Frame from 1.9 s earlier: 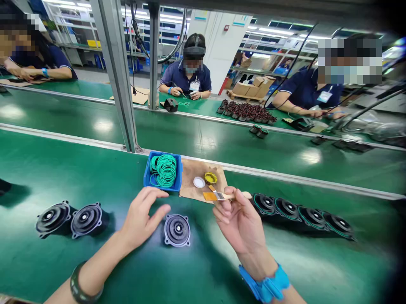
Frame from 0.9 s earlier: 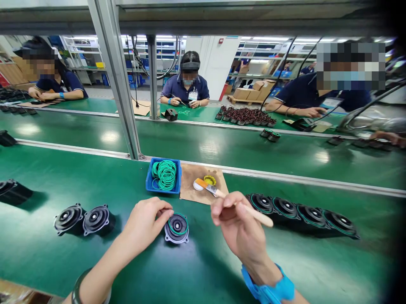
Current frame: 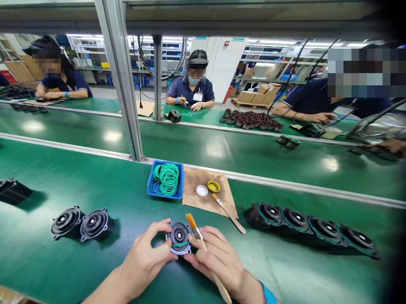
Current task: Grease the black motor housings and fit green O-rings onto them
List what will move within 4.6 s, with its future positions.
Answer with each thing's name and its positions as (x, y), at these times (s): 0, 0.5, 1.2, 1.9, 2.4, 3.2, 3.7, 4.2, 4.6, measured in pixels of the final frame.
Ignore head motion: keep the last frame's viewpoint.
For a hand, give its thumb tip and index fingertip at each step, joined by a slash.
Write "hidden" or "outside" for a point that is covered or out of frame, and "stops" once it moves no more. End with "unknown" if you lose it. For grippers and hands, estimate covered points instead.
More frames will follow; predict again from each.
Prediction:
wooden brush with orange bristles: (206, 252) (208, 271) (207, 244) (200, 231) (202, 227) (196, 239) (173, 276) (175, 208) (175, 180)
black motor housing: (180, 238) (172, 250) (169, 252) (170, 254) (171, 263) (176, 271) (171, 266) (164, 262) (160, 257)
green O-ring: (180, 239) (172, 254) (169, 253) (170, 255) (171, 262) (177, 271) (175, 262) (166, 261) (160, 258)
left hand: (170, 249)/(173, 252) (164, 260)/(170, 271) (171, 267)/(159, 235) (171, 269)/(160, 236) (176, 277)/(164, 244) (173, 278)/(162, 243) (171, 275)/(154, 236) (168, 275)/(145, 227) (160, 278)/(145, 228)
right hand: (188, 256)/(189, 262) (197, 289)/(191, 286) (209, 228)/(199, 249) (197, 223)/(190, 242) (199, 221)/(191, 240) (185, 235)/(192, 269) (179, 293)/(179, 302) unknown

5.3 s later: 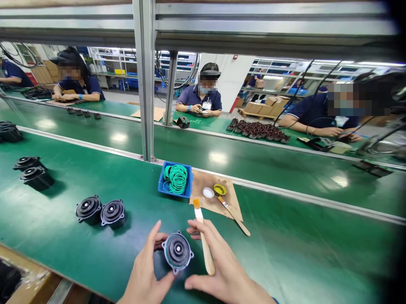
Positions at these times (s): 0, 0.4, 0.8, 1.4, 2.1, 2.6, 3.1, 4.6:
wooden brush with orange bristles: (204, 236) (202, 243) (325, 240) (183, 171) (175, 214) (181, 229) (190, 254) (214, 234)
black motor housing: (177, 252) (185, 256) (289, 247) (301, 244) stops
black motor housing: (114, 214) (114, 214) (118, 217) (170, 251) stops
green O-ring: (177, 253) (186, 256) (295, 245) (309, 242) stops
left hand: (169, 264)/(159, 224) (176, 270)/(169, 230) (117, 221)/(122, 197) (168, 267)/(158, 224) (173, 277)/(161, 233) (175, 273)/(164, 238) (165, 265)/(165, 259) (178, 267)/(161, 234)
right hand: (183, 289)/(187, 223) (187, 265)/(190, 229) (275, 238)/(296, 219) (181, 178)/(180, 180) (175, 234)/(173, 237) (183, 245)/(170, 241) (185, 265)/(178, 260) (212, 226)/(209, 234)

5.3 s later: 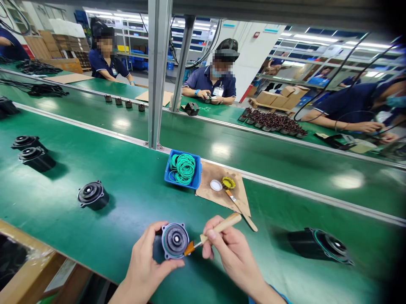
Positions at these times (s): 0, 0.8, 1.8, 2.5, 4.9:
wooden brush with orange bristles: (213, 233) (226, 233) (214, 262) (197, 284) (335, 190)
black motor housing: (174, 241) (179, 256) (183, 259) (182, 250) hidden
black motor housing: (93, 195) (93, 195) (93, 195) (93, 195) (112, 205)
green O-ring: (175, 241) (181, 257) (187, 260) (186, 249) hidden
left hand: (181, 260)/(167, 228) (191, 278)/(175, 238) (192, 271)/(183, 243) (191, 261)/(182, 235) (119, 209)/(111, 194)
right hand: (207, 228)/(204, 241) (212, 225)/(210, 236) (197, 255)/(202, 274) (201, 292)/outside (262, 186)/(261, 180)

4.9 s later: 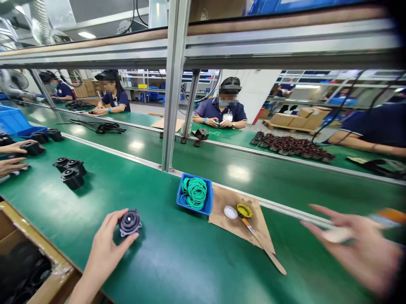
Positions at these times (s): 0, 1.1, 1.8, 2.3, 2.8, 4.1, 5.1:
wooden brush with orange bristles: (362, 226) (200, 238) (214, 265) (219, 274) outside (219, 267) (240, 271)
black motor housing: (129, 223) (179, 271) (180, 271) (181, 270) (181, 273) (180, 272) (188, 292)
green O-ring: hidden (179, 270) (180, 273) (182, 274) (181, 276) (181, 275) (191, 297)
left hand: (134, 228)/(128, 212) (184, 299)/(173, 249) outside/(176, 253) (182, 303)/(174, 272) (174, 284)/(171, 276) (191, 301)/(176, 259) outside/(184, 277)
right hand: (279, 216)/(278, 209) (184, 253)/(200, 251) (191, 299)/(201, 282) (194, 289)/(205, 292) outside (207, 252)/(209, 276) (226, 262)/(215, 282)

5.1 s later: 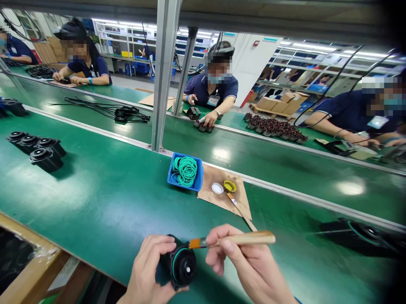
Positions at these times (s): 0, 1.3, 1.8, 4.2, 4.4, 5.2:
wooden brush with orange bristles: (230, 241) (195, 277) (218, 245) hidden hidden (224, 230)
black motor housing: (179, 263) (177, 253) (178, 250) hidden hidden (326, 223)
green O-ring: (181, 264) (182, 251) (186, 252) hidden hidden hidden
left hand: (191, 283)/(175, 248) (190, 266)/(175, 240) (184, 262)/(180, 248) unknown
right hand: (217, 235)/(205, 251) (202, 286)/outside (194, 273)/(205, 243) unknown

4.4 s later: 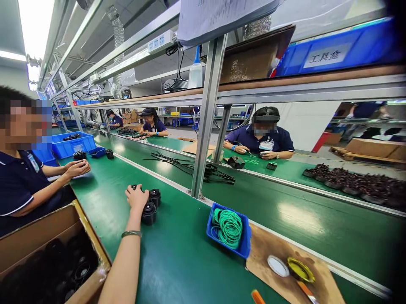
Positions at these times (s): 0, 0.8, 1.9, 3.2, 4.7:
wooden brush with orange bristles: hidden outside (228, 245) (227, 299) (342, 273)
black motor housing: hidden (159, 200) (189, 260) (204, 275) (209, 281)
green O-ring: hidden hidden (206, 253) (204, 277) (209, 282)

